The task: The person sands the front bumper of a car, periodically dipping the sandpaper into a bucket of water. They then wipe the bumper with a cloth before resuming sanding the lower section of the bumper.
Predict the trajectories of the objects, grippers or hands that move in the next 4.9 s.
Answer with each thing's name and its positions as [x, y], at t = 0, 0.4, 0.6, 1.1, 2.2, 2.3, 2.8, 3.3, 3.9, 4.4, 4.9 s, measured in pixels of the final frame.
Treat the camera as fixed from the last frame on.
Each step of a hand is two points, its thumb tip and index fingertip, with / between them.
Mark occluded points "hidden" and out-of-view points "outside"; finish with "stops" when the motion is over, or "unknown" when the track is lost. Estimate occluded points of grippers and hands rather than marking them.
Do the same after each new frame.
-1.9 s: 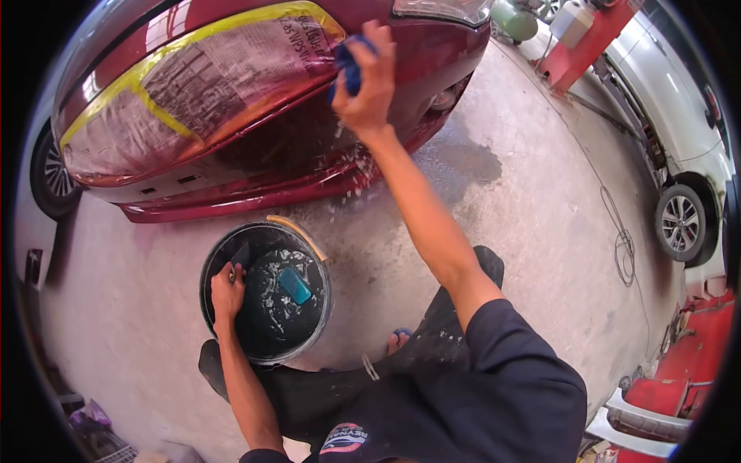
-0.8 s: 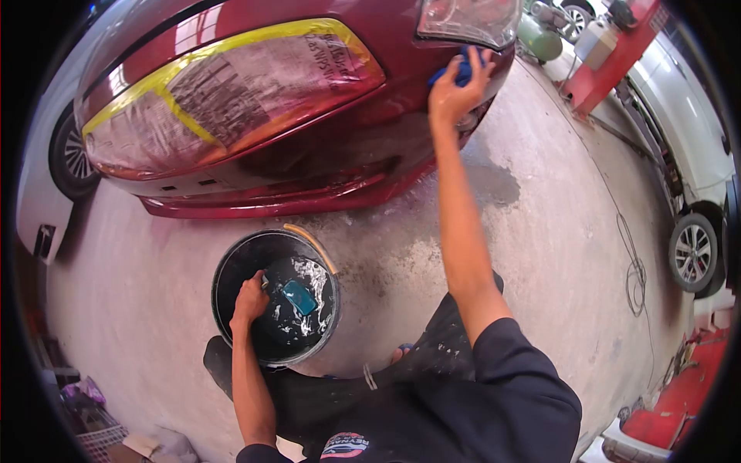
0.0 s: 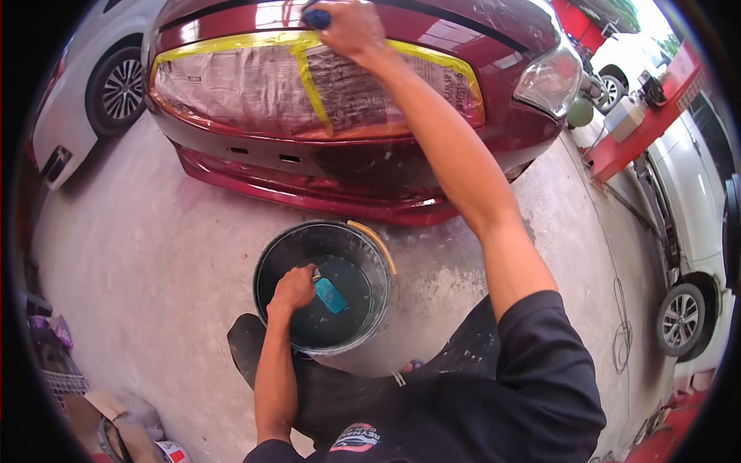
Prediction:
blue cloth: [317, 19] [274, 227] [302, 278] hidden [370, 298] stops
gray sandpaper: [316, 274] [301, 268] hidden hidden [368, 14] [340, 10] [434, 40] [351, 13] [416, 27] [434, 31] [397, 19]
left hand: [308, 283]/[314, 268] [298, 282]/[301, 268] [290, 290]/[289, 281] [323, 298]/[318, 295] [372, 20]/[360, 18] [345, 11]/[339, 5] [413, 40]/[432, 17] [341, 19]/[344, 4] [403, 38]/[414, 12] [419, 40]/[432, 14] [392, 28]/[393, 7]
right hand: [321, 18]/[309, 12] [275, 228]/[272, 219] [301, 284]/[305, 270] [339, 311]/[334, 296] [370, 270]/[367, 269] [371, 270]/[367, 270] [369, 272]/[368, 273] [370, 269]/[370, 271] stops

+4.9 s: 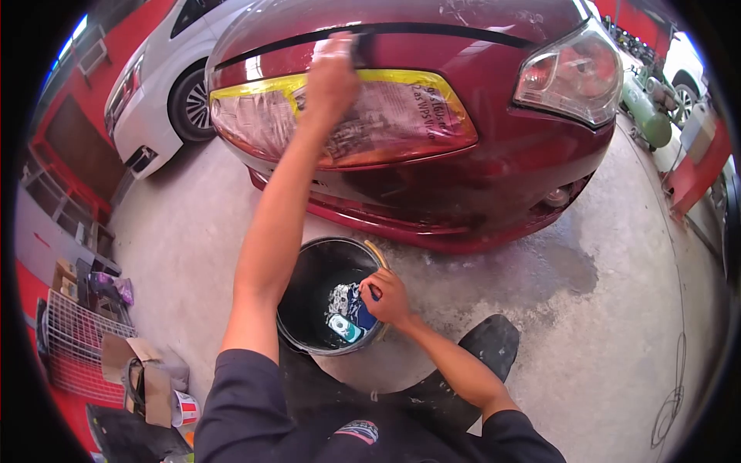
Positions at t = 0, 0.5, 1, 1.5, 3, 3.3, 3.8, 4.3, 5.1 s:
gray sandpaper: [355, 49] [419, 56] [343, 57] [381, 69] [490, 139] [490, 133] [440, 72] [494, 160] [531, 147]
left hand: [351, 59]/[350, 38] [405, 63]/[406, 38] [339, 74]/[335, 53] [369, 88]/[372, 56] [462, 133]/[489, 111] [464, 127]/[491, 107] [438, 79]/[438, 46] [479, 154]/[496, 136] [514, 144]/[536, 124]

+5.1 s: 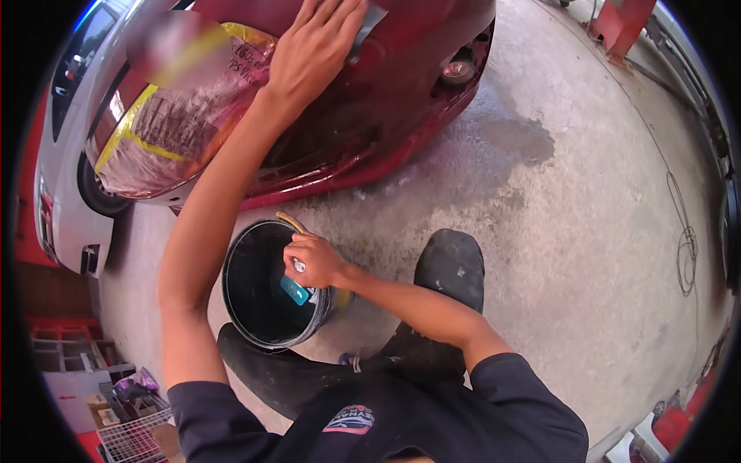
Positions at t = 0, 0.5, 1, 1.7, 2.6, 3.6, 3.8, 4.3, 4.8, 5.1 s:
gray sandpaper: [367, 25] [348, 86] [354, 75] [284, 198] [267, 247] hidden hidden hidden [187, 265] [221, 183]
black bucket: [279, 284] [279, 284] [279, 284] [279, 284] [282, 282] [217, 287] [200, 282] stops
left hand: [343, 35]/outside [325, 96]/[344, 64] [324, 84]/[354, 50] [282, 189]/[292, 187] [239, 265]/[241, 256] [181, 279]/[184, 276] [169, 280]/[172, 279] [169, 276]/[171, 276] [170, 275]/[169, 281] [143, 245]/[137, 242]
right hand: [289, 270]/[296, 267] [292, 270]/[299, 267] [288, 264]/[293, 263] [284, 181]/[262, 175] [278, 251]/[271, 242] [237, 281]/[242, 274] [224, 269]/[230, 264] [233, 275]/[237, 271] [186, 261]/[192, 261] [220, 178]/[228, 172]

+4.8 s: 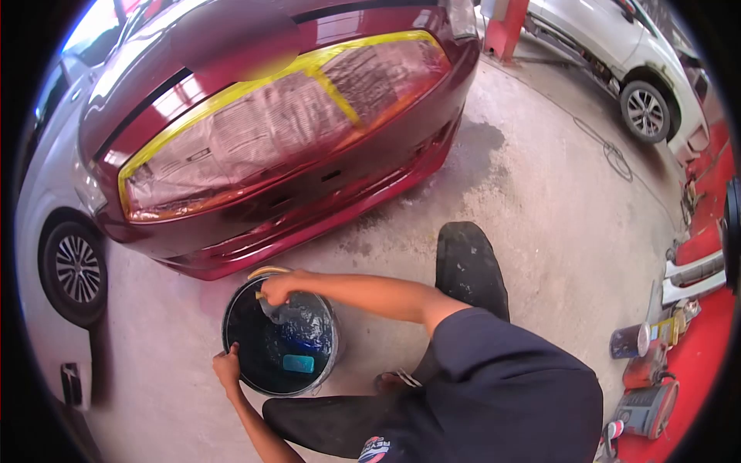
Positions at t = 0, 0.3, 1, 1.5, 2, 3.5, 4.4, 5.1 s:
gray sandpaper: [273, 308] [386, 149] [435, 93] [421, 102] [449, 80] [450, 81] [458, 68] [464, 75]
left hand: [235, 343]/[230, 356] [201, 294]/[182, 297] [235, 29]/[228, 19] [226, 33]/[224, 21] [221, 32]/[219, 20] [246, 32]/[232, 23] [242, 21]/[241, 11] [248, 20]/[245, 10]
right hand: [272, 302]/[279, 301] [402, 135]/[385, 143] [418, 92]/[442, 90] [405, 106]/[432, 101] [440, 78]/[459, 76] [445, 80]/[460, 74] [448, 72]/[463, 68] [456, 73]/[470, 74]

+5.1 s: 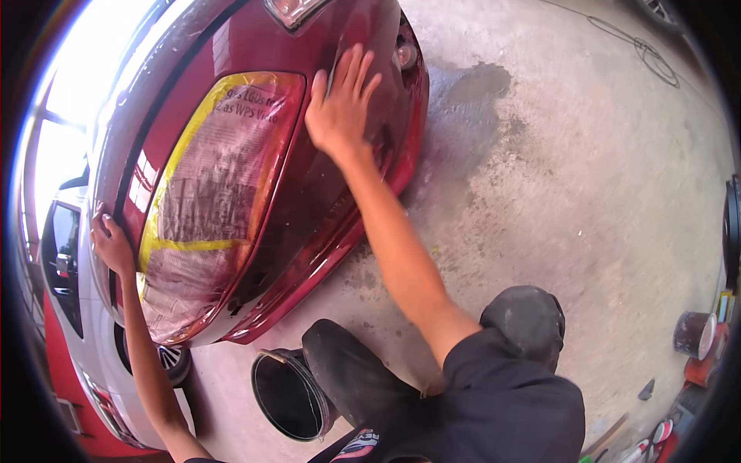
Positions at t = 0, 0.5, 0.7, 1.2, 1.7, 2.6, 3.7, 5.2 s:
gray sandpaper: [336, 72] [316, 112] [335, 61] [318, 97] [321, 85] [311, 111] [288, 157] [300, 123]
right hand: [315, 83]/[350, 58] [293, 139]/[329, 105] [317, 75]/[349, 45] [295, 122]/[332, 90] [300, 109]/[338, 78] [289, 135]/[329, 98] [271, 179]/[307, 141] [282, 139]/[316, 101]

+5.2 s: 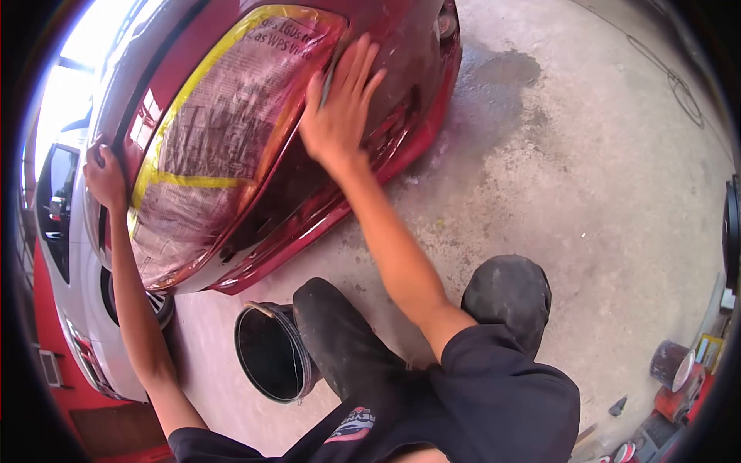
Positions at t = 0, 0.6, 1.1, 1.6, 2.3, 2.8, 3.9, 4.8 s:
gray sandpaper: [336, 64] [366, 30] [325, 88] [287, 149] [304, 115] [294, 131] [297, 131] [322, 83]
right hand: [314, 76]/[357, 45] [345, 42]/[388, 22] [301, 86]/[350, 57] [274, 156]/[314, 117] [286, 113]/[336, 80] [272, 151]/[314, 111] [263, 154]/[319, 112] [297, 105]/[342, 70]

